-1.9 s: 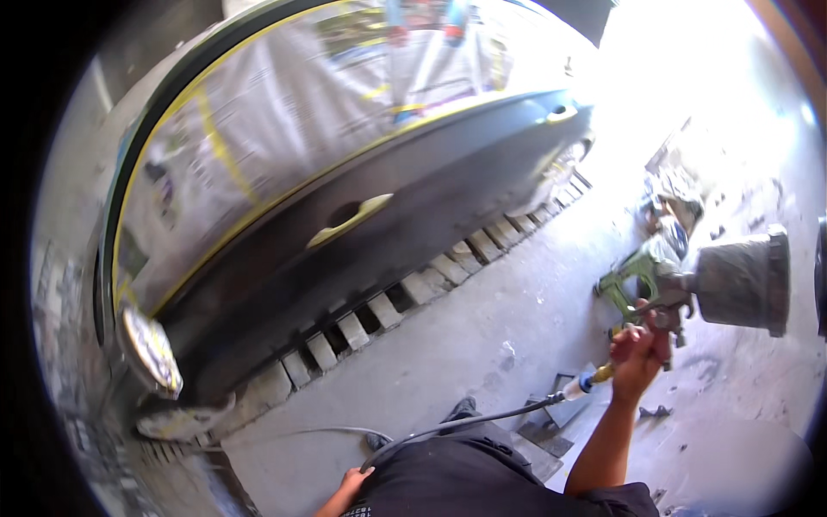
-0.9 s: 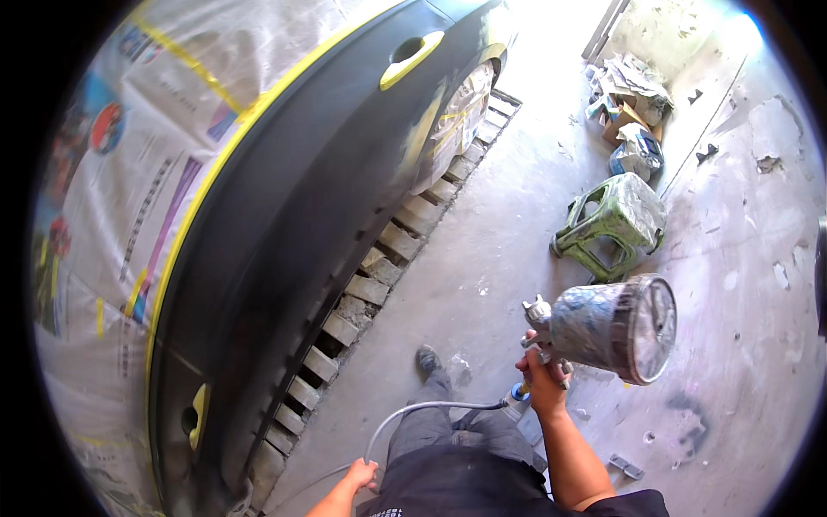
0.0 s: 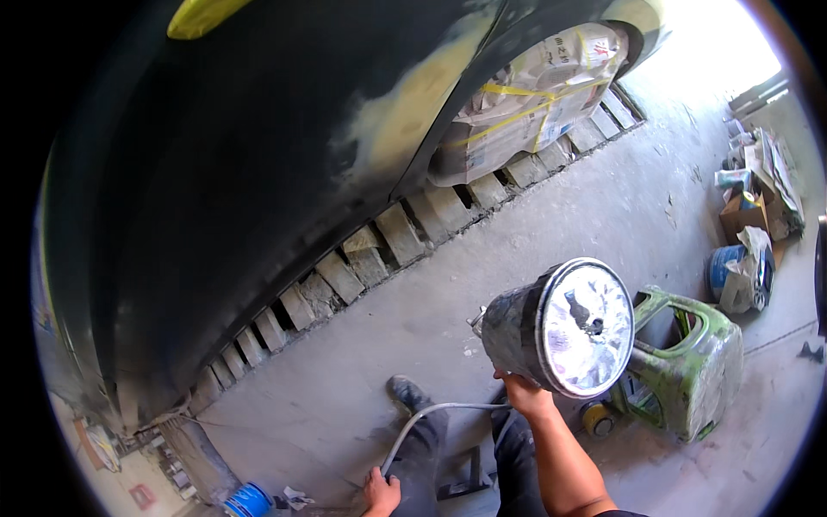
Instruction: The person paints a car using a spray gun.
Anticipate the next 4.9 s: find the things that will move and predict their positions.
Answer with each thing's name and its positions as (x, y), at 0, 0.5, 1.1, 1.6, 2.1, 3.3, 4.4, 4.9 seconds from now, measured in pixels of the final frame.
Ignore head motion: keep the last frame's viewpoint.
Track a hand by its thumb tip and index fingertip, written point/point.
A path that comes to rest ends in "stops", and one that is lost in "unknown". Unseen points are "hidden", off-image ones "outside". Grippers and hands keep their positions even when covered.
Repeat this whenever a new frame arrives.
spray gun with metal paint cup: (523, 336) (491, 304) (596, 244) (534, 251) (574, 238) (627, 188) (642, 200) (605, 231)
gray air hose: (426, 411) (407, 360) (435, 328) (434, 325) (443, 320) (458, 315) (442, 313) (440, 347)
left hand: (391, 476)/(377, 469) (372, 403)/(364, 400) (395, 367)/(387, 360) (395, 363)/(387, 357) (396, 360)/(387, 351) (402, 360)/(392, 349) (393, 360)/(383, 350) (392, 403)/(382, 397)
right hand: (501, 368)/(499, 369) (473, 344)/(467, 338) (552, 268)/(550, 268) (510, 294)/(509, 292) (535, 266)/(536, 267) (578, 231)/(579, 235) (575, 233)/(573, 232) (547, 277)/(551, 271)

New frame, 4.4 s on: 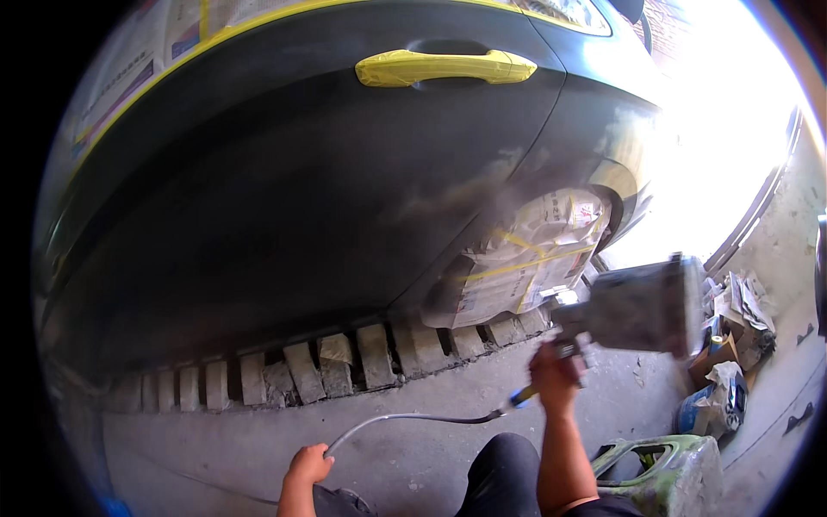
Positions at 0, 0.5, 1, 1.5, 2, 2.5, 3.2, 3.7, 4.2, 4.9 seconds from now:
spray gun with metal paint cup: (601, 317) (568, 336) (683, 250) (497, 427) (551, 335) (163, 455) (335, 411) (245, 442) (246, 440) (210, 302)
gray air hose: (403, 416) (394, 442) (453, 468) outside outside outside outside outside outside outside
left hand: (333, 459)/(326, 448) (319, 498)/(310, 490) outside outside outside outside outside outside outside outside
right hand: (542, 349)/(540, 349) (516, 371)/(520, 368) (639, 285)/(638, 289) (474, 422)/(472, 414) (487, 369)/(502, 354) (189, 463)/(179, 432) (295, 439)/(303, 428) (213, 439)/(219, 443) (207, 432)/(213, 438) (183, 394)/(208, 386)

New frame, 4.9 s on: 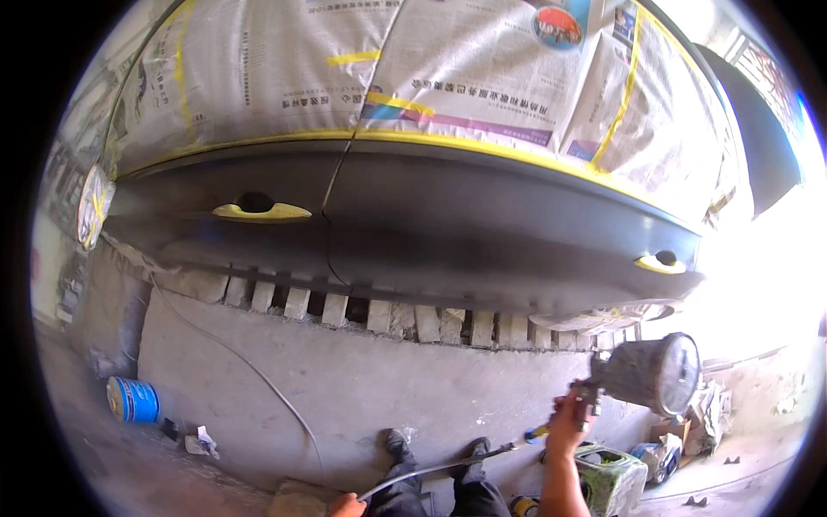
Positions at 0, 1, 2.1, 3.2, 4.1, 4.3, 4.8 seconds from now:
spray gun with metal paint cup: (614, 377) (708, 367) (731, 303) (743, 276) (707, 314) (733, 331) (626, 372)
gray air hose: (426, 470) (441, 476) (443, 442) (530, 454) (566, 428) (566, 425) (514, 425)
left hand: (365, 502)/(354, 497) (353, 496)/(344, 492) (372, 453)/(361, 453) (379, 444)/(369, 438) (444, 459)/(423, 459) (444, 455)/(425, 453) (415, 453)/(394, 451)
right hand: (570, 391)/(573, 386) (670, 386)/(660, 386) (695, 342)/(682, 343) (726, 300)/(712, 308) (691, 351)/(685, 351) (710, 356)/(703, 360) (609, 394)/(607, 382)

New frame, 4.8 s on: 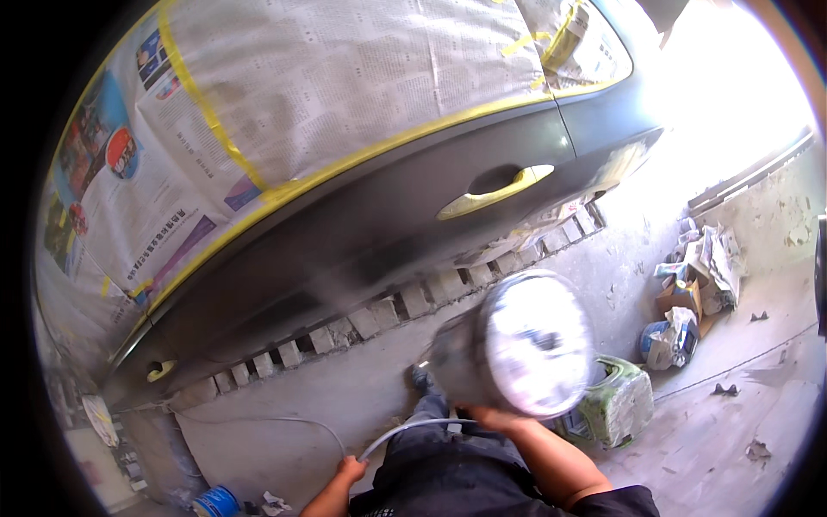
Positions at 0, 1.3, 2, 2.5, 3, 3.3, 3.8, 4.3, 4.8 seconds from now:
spray gun with metal paint cup: (485, 355) (656, 247) (574, 130) (576, 135) (633, 182) (609, 190) (600, 154) (551, 171) (595, 319)
gray air hose: (413, 424) (496, 405) (586, 349) (583, 338) (570, 360) (533, 382) (489, 423) (464, 431) (441, 408)
left hand: (368, 461)/(357, 463) (411, 452)/(395, 452) (495, 387)/(480, 390) (495, 385)/(475, 387) (486, 417)/(474, 423) (448, 424)/(439, 425) (405, 427)/(402, 426) (389, 433)/(387, 430) (369, 444)/(362, 442)
right hand: (459, 396)/(460, 377) (627, 284)/(623, 284) (624, 193)/(623, 197) (613, 196)/(617, 200) (643, 245)/(629, 233) (617, 268)/(607, 251) (590, 249)/(604, 245) (547, 267)/(557, 264) (560, 345)/(558, 332)

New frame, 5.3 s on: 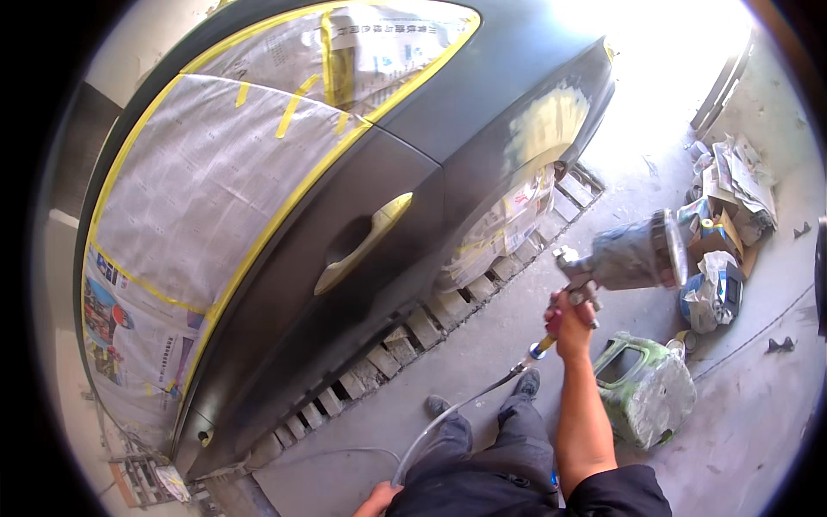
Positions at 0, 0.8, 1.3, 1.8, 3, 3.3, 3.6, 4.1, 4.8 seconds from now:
spray gun with metal paint cup: (601, 265) (665, 181) (507, 169) (681, 203) (586, 209) (524, 200) (564, 111) (689, 197) (567, 261)
gray air hose: (442, 416) (502, 385) (511, 377) (538, 370) (523, 421) (513, 398) (500, 398) (502, 386) (509, 387)
left hand: (401, 487)/(396, 491) (446, 450)/(437, 453) (462, 454)/(451, 457) (494, 467)/(484, 474) (553, 492)/(549, 493) (491, 472)/(487, 472) (464, 464)/(460, 461) (455, 460)/(452, 466) (469, 482)/(463, 489)
right hand: (557, 295)/(555, 294) (636, 232)/(629, 235) (536, 242)/(523, 227) (657, 233)/(652, 230) (573, 281)/(556, 269) (541, 275)/(528, 274) (559, 191)/(548, 199) (653, 236)/(641, 235) (559, 293)/(557, 290)

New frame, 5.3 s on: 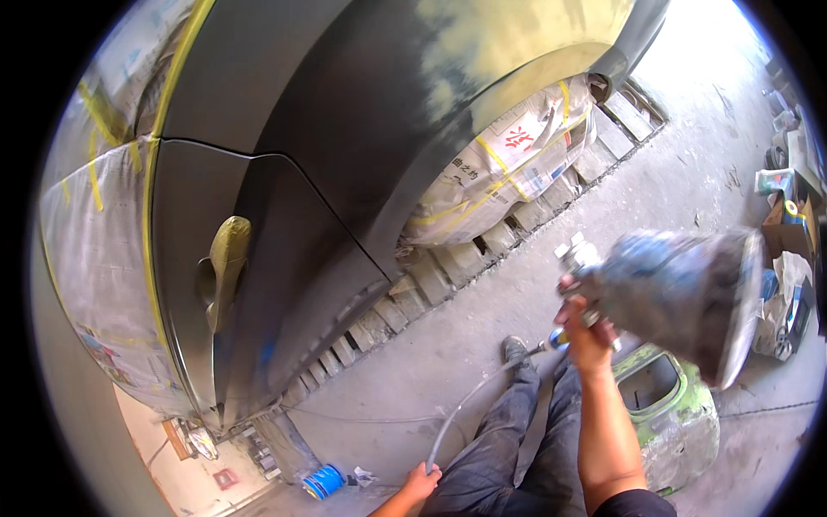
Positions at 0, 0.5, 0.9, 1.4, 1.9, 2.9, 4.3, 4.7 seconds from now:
spray gun with metal paint cup: (627, 287) (510, 376) (548, 339) (610, 338) (701, 225) (657, 209) (662, 180) (693, 172)
gray air hose: (468, 398) (457, 439) (469, 423) (473, 414) (488, 383) (467, 312) (506, 301) (556, 291)
left hand: (440, 470)/(435, 469) (439, 479)/(435, 477) (443, 479)/(441, 478) (442, 478)/(439, 479) (440, 463)/(439, 462) (442, 423)/(433, 421) (452, 420)/(445, 420) (460, 427)/(454, 427)
right hand: (576, 305)/(575, 294) (519, 364)/(518, 357) (532, 366)/(530, 355) (552, 361)/(551, 347) (651, 252)/(647, 241) (610, 211)/(607, 199) (630, 190)/(625, 195) (652, 192)/(649, 199)

